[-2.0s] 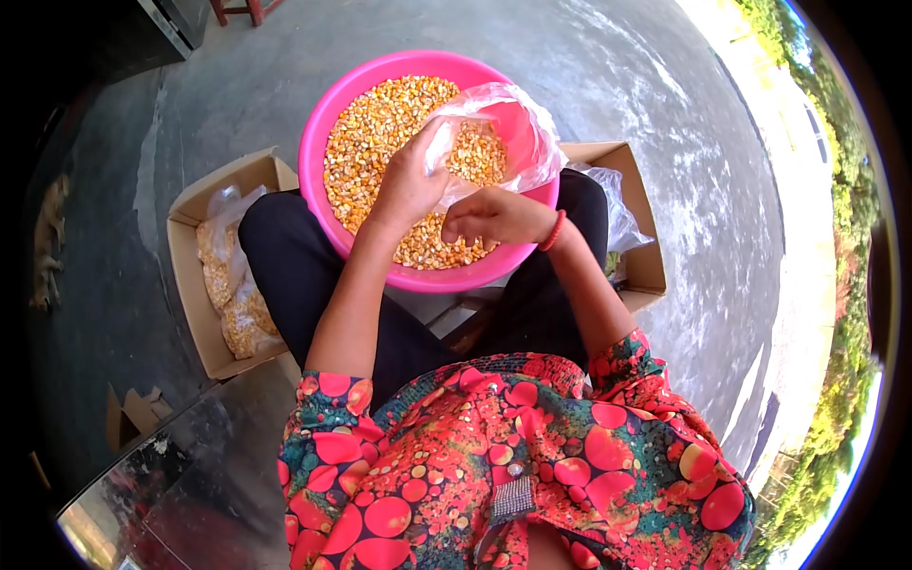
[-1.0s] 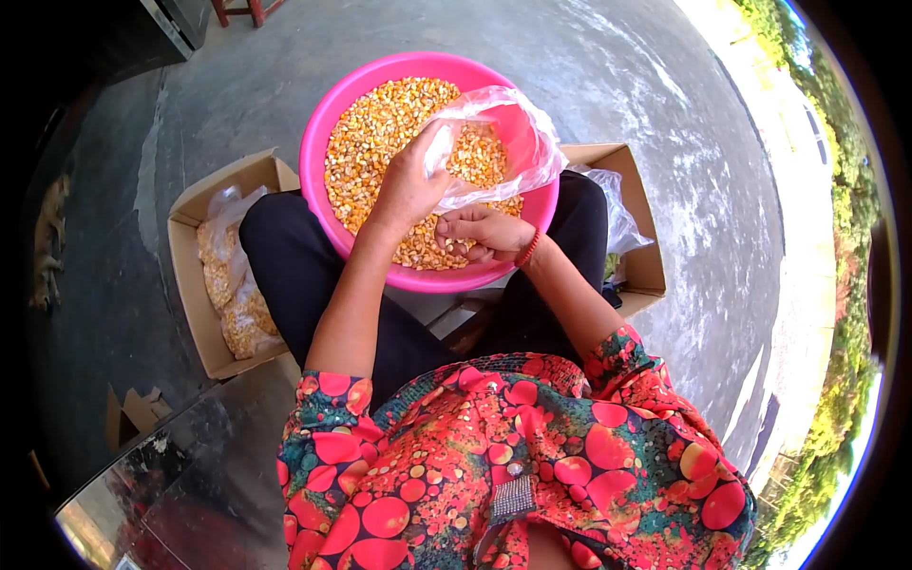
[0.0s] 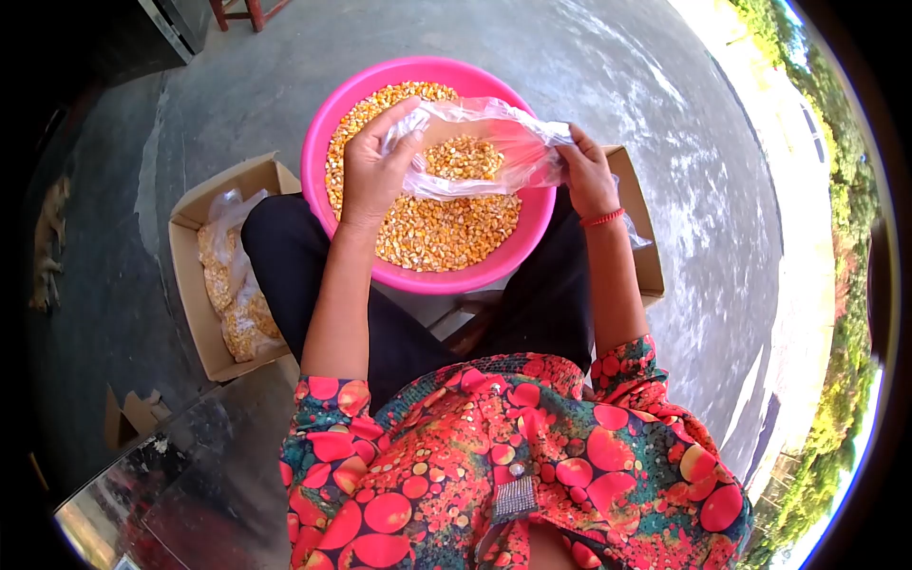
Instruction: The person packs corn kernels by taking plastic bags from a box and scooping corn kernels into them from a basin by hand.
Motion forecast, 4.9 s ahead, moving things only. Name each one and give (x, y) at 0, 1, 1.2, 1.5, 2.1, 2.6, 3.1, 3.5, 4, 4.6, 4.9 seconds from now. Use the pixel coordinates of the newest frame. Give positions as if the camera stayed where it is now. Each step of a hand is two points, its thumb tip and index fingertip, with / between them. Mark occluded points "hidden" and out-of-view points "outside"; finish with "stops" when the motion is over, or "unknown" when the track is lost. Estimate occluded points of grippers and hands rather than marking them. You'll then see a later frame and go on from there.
clear plastic bag with corn kernels: (473, 148) (451, 174) (467, 158) (451, 199) (414, 145) (493, 180) (524, 198) (487, 208) (454, 162) (455, 212) (421, 225)
left hand: (420, 134)/(420, 104) (404, 147)/(395, 95) (433, 193)/(418, 118) (505, 219)/(502, 185) (468, 171)/(468, 169) (493, 225)/(481, 140) (510, 239)/(514, 196) (503, 222)/(502, 218) (466, 191)/(467, 182) (480, 279)/(482, 235) (462, 262)/(464, 225)
right hand: (554, 140)/(541, 132) (485, 149)/(476, 141) (515, 123)/(505, 130) (486, 166)/(465, 160) (489, 207)/(491, 157) (454, 201)/(451, 168) (526, 172)/(502, 146) (645, 121)/(633, 102) (458, 233)/(461, 190) (456, 235)/(462, 212) (436, 260)/(432, 240)

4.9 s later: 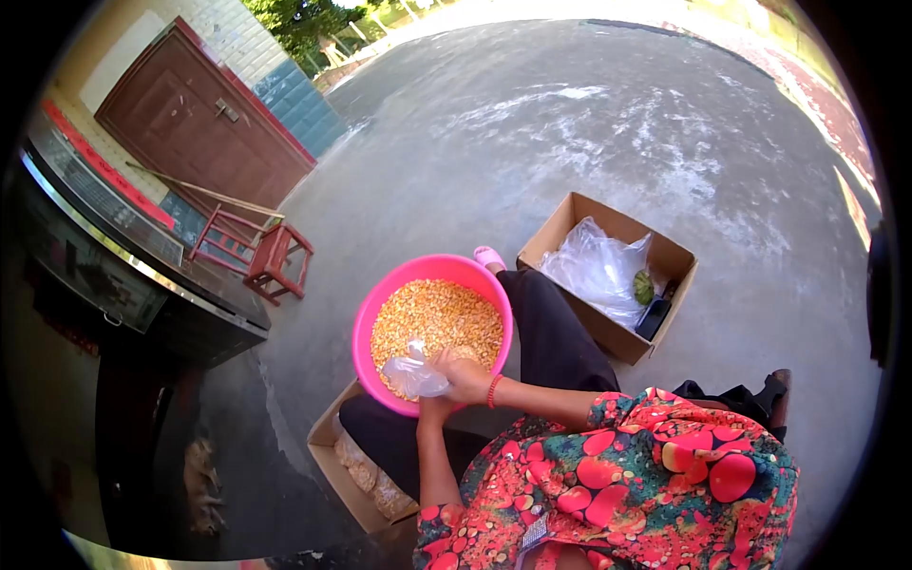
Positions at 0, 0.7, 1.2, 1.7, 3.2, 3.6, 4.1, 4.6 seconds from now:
clear plastic bag with corn kernels: (420, 373) (461, 347) (460, 350) (462, 349) (452, 341) (435, 359) (401, 362) (400, 363)
left hand: (464, 379)/(450, 358) outside unknown
right hand: (436, 387)/(431, 378) (463, 367)/(461, 361) (465, 368)/(462, 359) (468, 367)/(467, 356) (451, 355)/(454, 357) (439, 375)/(428, 363) (471, 352)/(466, 347) (476, 368)/(475, 368)

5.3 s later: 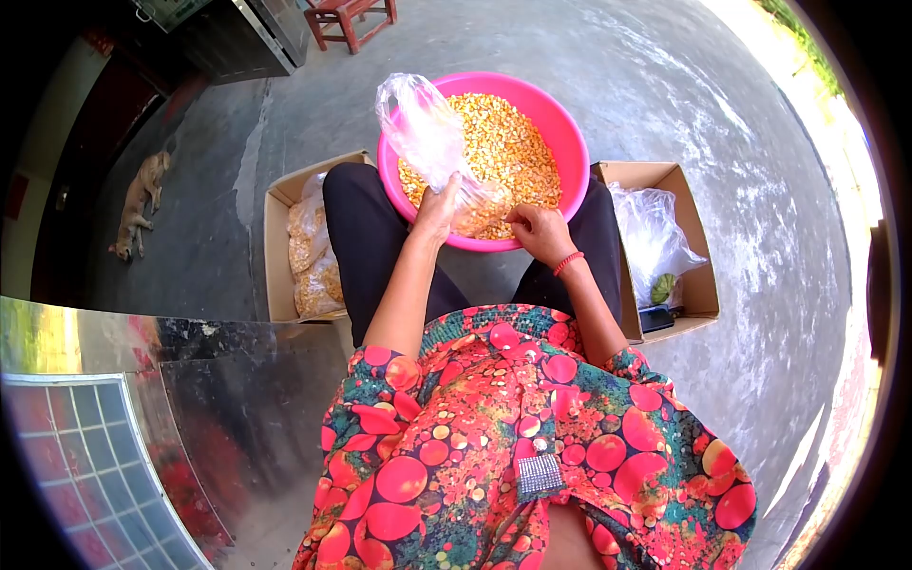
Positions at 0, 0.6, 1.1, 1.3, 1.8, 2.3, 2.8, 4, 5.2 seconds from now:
clear plastic bag with corn kernels: (442, 160) (430, 159) (420, 163) (406, 162) (222, 169) (227, 218) hidden hidden hidden
left hand: (457, 171)/(461, 163) (453, 170)/(455, 163) (438, 169)/(445, 165) (413, 159)/(420, 159) (236, 167)/(249, 162) (264, 227)/(266, 226) (355, 261)/(359, 260) (490, 212)/(499, 209) (490, 223)/(494, 221)
right hand: (517, 223)/(515, 222) (518, 222)/(516, 221) (525, 216)/(522, 202) (524, 216)/(521, 197) (521, 221)/(517, 218) (521, 222)/(520, 222) (523, 223)/(520, 223) (649, 187)/(645, 179) (664, 269)/(664, 262)

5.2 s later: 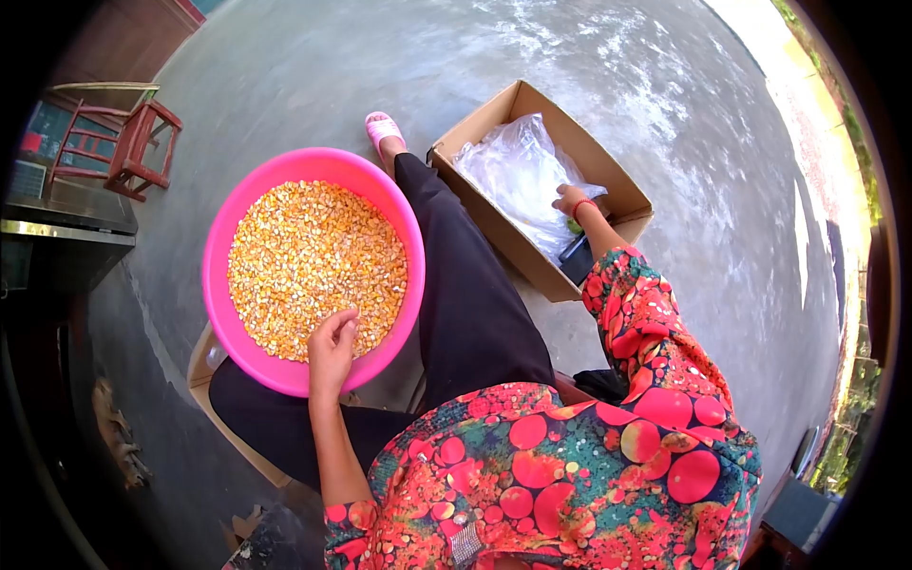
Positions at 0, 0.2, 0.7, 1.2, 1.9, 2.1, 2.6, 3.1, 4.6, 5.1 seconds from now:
empty clear plastic bag: (527, 178) (535, 177) (552, 165) (544, 155) (288, 192) (310, 303) (304, 284) (294, 299) (388, 303) (417, 280)
left hand: (352, 322)/(355, 313) (353, 322)/(357, 312) (354, 319)/(358, 309) (353, 317)/(357, 306) (267, 304)/(284, 287) (208, 324)/(226, 292) (210, 347)/(213, 314) (258, 374)/(255, 348) (274, 352)/(257, 330) (366, 344)/(347, 308)
right hand: (559, 200)/(556, 192) (587, 180)/(584, 175) (609, 155)/(604, 148) (590, 113)/(585, 105) (241, 416)/(220, 423) (340, 465)/(325, 464) (396, 355)/(355, 329) (324, 407)/(270, 330) (413, 294)/(390, 297) (388, 312)/(358, 293)

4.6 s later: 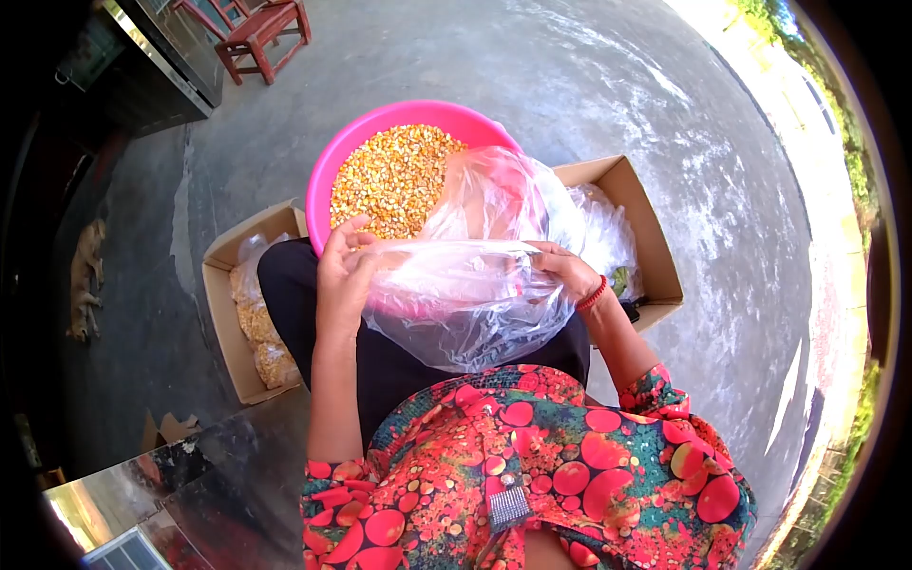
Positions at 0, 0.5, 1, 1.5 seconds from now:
empty clear plastic bag: (477, 271) (521, 260) (476, 294) (476, 273)
left hand: (380, 250)/(371, 222) (473, 286)/(477, 245) (431, 243)/(452, 243) (392, 265)/(399, 244)
right hand: (531, 264)/(505, 259) (536, 258)/(504, 235) (506, 276)/(485, 214) (523, 198)/(500, 210)

